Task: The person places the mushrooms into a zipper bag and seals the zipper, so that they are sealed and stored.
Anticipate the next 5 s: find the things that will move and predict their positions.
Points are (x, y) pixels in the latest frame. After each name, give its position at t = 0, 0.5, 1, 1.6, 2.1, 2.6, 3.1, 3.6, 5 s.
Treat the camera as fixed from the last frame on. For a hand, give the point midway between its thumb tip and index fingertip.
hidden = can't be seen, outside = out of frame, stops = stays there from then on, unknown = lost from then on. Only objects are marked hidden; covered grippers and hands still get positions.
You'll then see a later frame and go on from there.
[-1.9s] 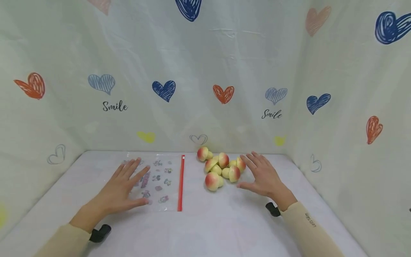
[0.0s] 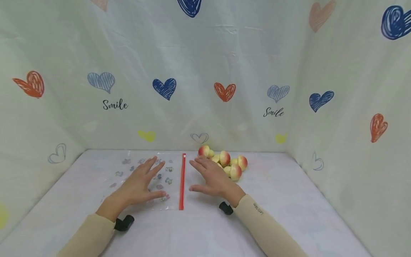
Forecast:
left hand: (161, 180) (161, 181) (163, 181) (169, 180) (170, 181) (172, 183) (175, 184) stops
right hand: (188, 177) (183, 177) (178, 178) (182, 177) (182, 178) (182, 182) stops

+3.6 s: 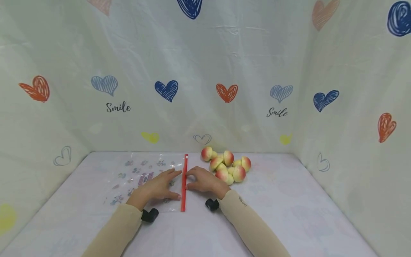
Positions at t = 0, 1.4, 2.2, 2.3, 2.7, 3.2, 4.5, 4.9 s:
left hand: (178, 186) (179, 185) (171, 184) (172, 185) (173, 188) (174, 181) (173, 180) (172, 177)

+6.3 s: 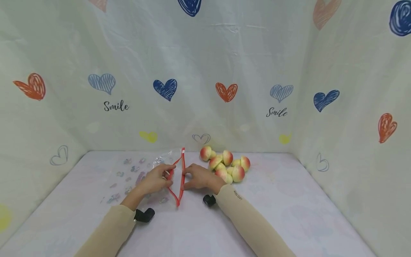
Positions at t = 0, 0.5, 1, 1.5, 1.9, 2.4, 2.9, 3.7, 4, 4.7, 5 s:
right hand: (179, 182) (183, 175) (198, 170) (208, 170) (211, 171) (213, 175) (216, 176) (218, 180) (217, 180) (215, 181) (214, 181)

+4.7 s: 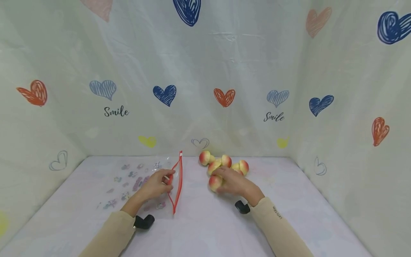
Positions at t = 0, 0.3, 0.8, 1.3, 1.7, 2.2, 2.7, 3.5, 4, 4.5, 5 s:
yellow toy mushroom with red-tipped cap: (217, 183) (217, 183) (216, 183) (215, 183) (212, 183) (208, 182) (202, 181) (191, 174) (187, 172) (186, 172) (184, 172)
right hand: (214, 185) (213, 185) (212, 185) (212, 186) (209, 185) (204, 183) (198, 182) (186, 176) (183, 173) unknown

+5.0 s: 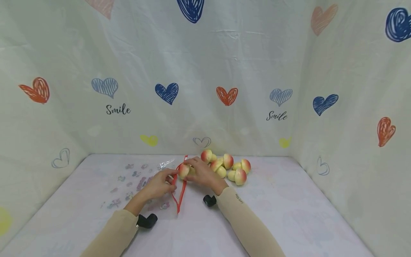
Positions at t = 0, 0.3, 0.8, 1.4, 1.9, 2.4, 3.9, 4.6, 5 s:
right hand: (181, 172) (183, 173) (181, 172) (182, 174) (181, 173) (180, 172) (181, 174) (192, 172) (198, 173)

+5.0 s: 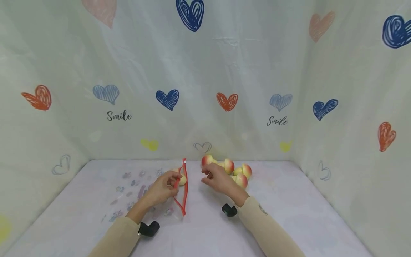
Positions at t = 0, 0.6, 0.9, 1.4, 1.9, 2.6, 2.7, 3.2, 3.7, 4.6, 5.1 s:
right hand: (199, 179) (213, 175) (218, 172) (221, 172) (219, 172) (218, 173) (217, 173) (215, 174) (215, 175) (212, 175) (211, 175)

